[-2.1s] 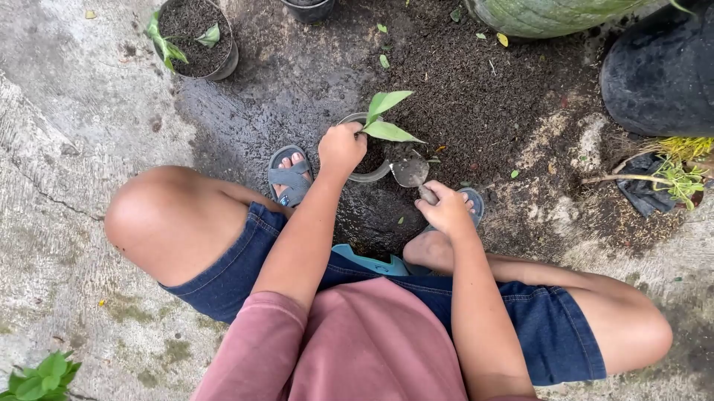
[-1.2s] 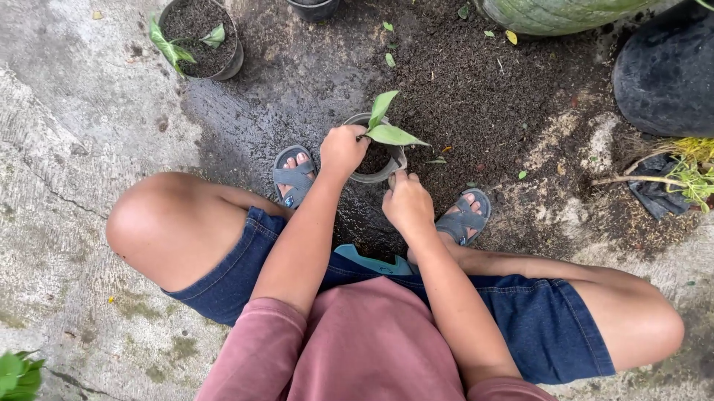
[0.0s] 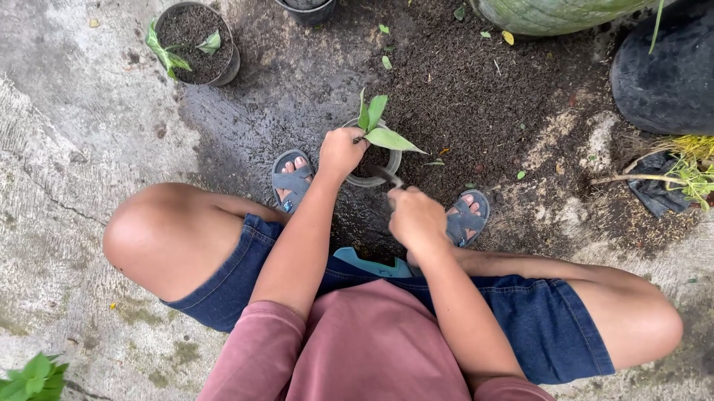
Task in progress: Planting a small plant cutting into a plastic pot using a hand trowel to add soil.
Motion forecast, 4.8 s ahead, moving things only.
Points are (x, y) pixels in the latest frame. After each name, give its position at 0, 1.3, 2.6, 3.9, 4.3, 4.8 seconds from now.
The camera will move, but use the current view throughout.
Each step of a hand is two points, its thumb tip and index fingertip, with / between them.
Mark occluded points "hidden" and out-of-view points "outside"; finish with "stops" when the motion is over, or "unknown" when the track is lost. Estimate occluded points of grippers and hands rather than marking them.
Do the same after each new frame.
metal hand trowel: (393, 182) (392, 168) (400, 175) (395, 151) (406, 157) (423, 155)
green leafy plant cutting: (375, 127) (375, 125) (378, 127) (346, 125) (354, 129) (355, 125)
left hand: (362, 141)/(365, 135) (366, 144)/(365, 138) (364, 144)/(365, 134) (351, 142)/(348, 135) (358, 140)/(349, 145) (360, 137)/(353, 143)
right hand: (402, 213)/(391, 201) (404, 189)/(396, 184) (413, 210)/(406, 191) (402, 164)/(409, 162) (406, 171)/(414, 163) (426, 178)/(434, 165)

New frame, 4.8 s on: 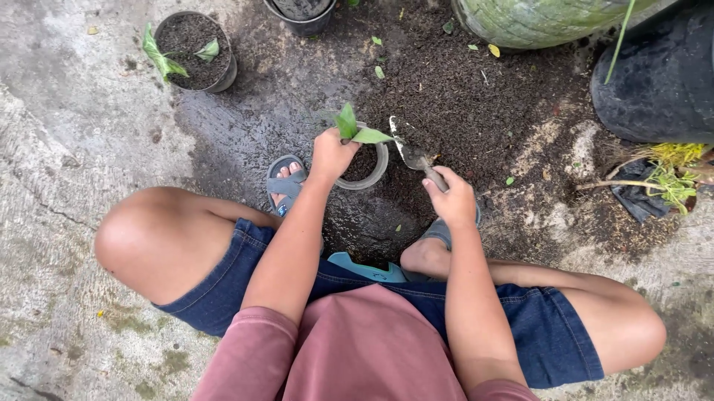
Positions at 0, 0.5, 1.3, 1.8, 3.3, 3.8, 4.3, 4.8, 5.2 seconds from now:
metal hand trowel: (419, 160) (398, 166) (386, 166) (383, 160) (393, 166) (386, 161) (382, 164) (374, 176) (369, 177)
right hand: (423, 183)/(431, 170) (402, 190)/(405, 175) (385, 191)/(389, 174) (383, 186)/(383, 171) (389, 194)/(400, 176) (382, 185)/(395, 165) (400, 184)/(393, 175) (389, 196)/(380, 183) (373, 202)/(370, 188)

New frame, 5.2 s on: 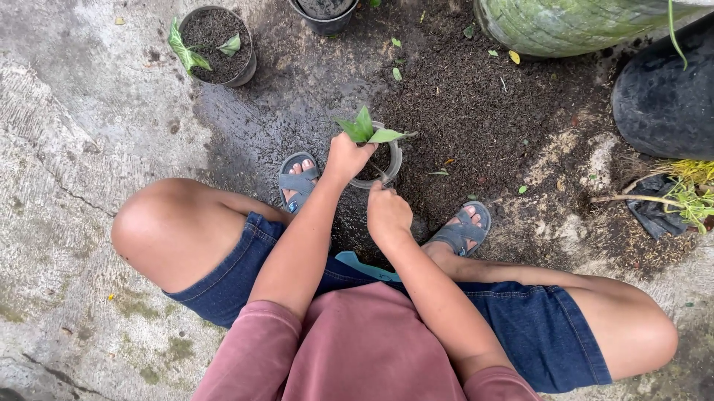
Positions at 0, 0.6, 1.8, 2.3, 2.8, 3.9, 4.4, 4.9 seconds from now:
metal hand trowel: (382, 177) (373, 178) (441, 154) (411, 159) (405, 145) (430, 165) (379, 188) (374, 185)
green leafy plant cutting: (365, 131) (365, 132) (381, 132) (381, 142) (368, 128) (368, 120) stops
left hand: (373, 145)/(368, 143) (373, 145)/(368, 141) (366, 146)/(365, 133) (377, 163)/(372, 154) (374, 145)/(367, 136) (371, 131)/(369, 128) (377, 134)/(372, 138) (377, 130)/(370, 146)
right hand: (384, 203)/(382, 188) (369, 197)/(373, 192) (454, 182)/(457, 177) (424, 160)/(416, 166) (418, 157)/(413, 164) (443, 192)/(447, 180) (393, 200)/(395, 196) (387, 185)/(385, 192)

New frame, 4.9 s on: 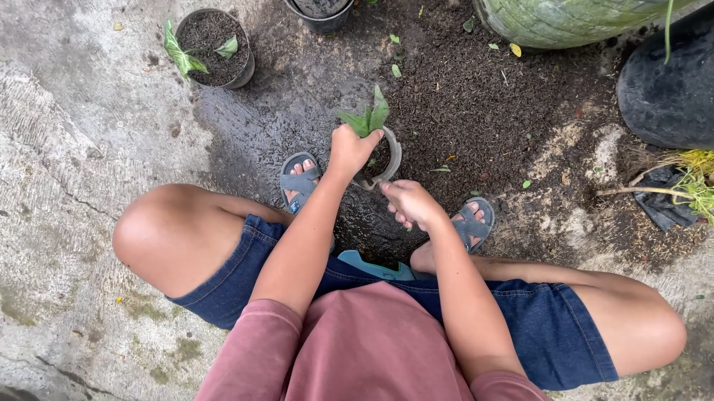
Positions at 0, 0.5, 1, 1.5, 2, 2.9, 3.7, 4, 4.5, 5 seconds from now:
right hand: (386, 185)/(385, 192) (387, 179)/(385, 186) (387, 174)/(382, 177) (388, 174)/(384, 178) (386, 173)/(382, 177) (392, 187)/(398, 180) (381, 180)/(384, 177) (379, 181)/(382, 177) (381, 174)/(383, 169) (382, 182)/(383, 178)

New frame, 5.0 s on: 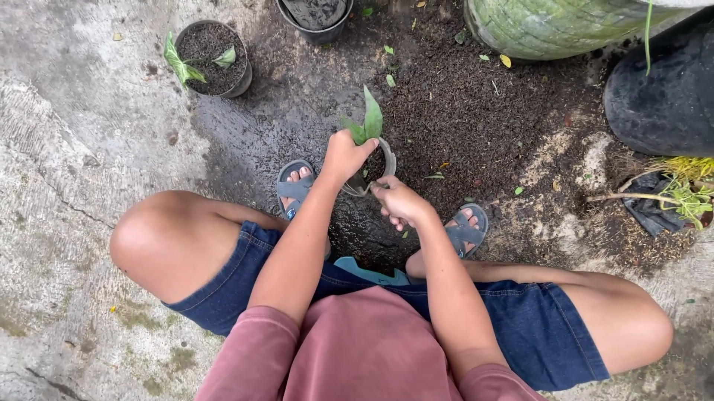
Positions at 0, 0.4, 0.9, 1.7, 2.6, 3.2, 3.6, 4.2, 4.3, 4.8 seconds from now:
metal hand trowel: (367, 187) (363, 189) (444, 134) (379, 151) (428, 146) (409, 202) (374, 202) (368, 196) (369, 197) (376, 193)
green leafy plant cutting: (367, 124) (371, 125) (357, 128) (357, 132) (360, 133) (368, 139) (382, 141) (391, 138) stops
left hand: (371, 139)/(363, 151) (370, 145)/(369, 139) (366, 148)/(368, 140) (362, 149)/(362, 145) (371, 147)/(371, 141) (370, 146)/(364, 141) (378, 146)/(374, 152) (388, 143)/(378, 153) (388, 143)/(378, 153) (385, 143)/(373, 151)
right hand: (378, 189)/(379, 185) (378, 197)/(378, 188) (445, 163)/(456, 148) (393, 154)/(391, 158) (433, 172)/(441, 159) (425, 225)/(427, 209) (387, 219)/(392, 210) (381, 205)/(387, 207) (382, 202)/(387, 207) (383, 190)/(383, 199)

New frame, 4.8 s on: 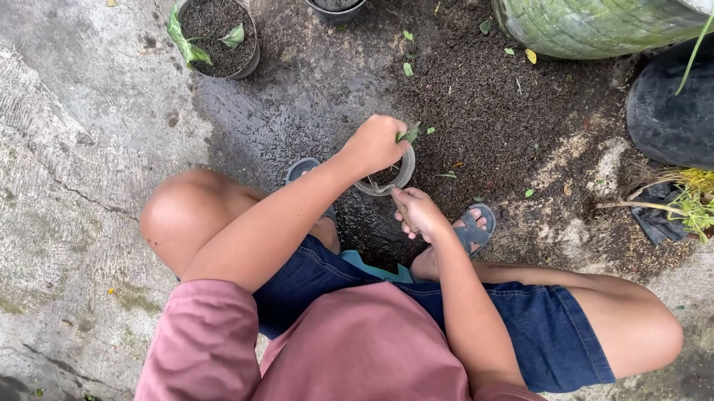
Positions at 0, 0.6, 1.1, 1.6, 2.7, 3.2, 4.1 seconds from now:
left hand: (405, 142)/(392, 150) (407, 142)/(392, 151) (405, 141)/(392, 149) (406, 141)/(391, 150) (405, 140)/(391, 150) (406, 139)/(394, 150) (405, 139)/(405, 136)
right hand: (397, 189)/(394, 197) (400, 185)/(395, 196) (402, 182)/(396, 195) (403, 183)/(395, 197) (405, 194)/(413, 198) (408, 191)/(409, 195) (416, 188)/(418, 194)

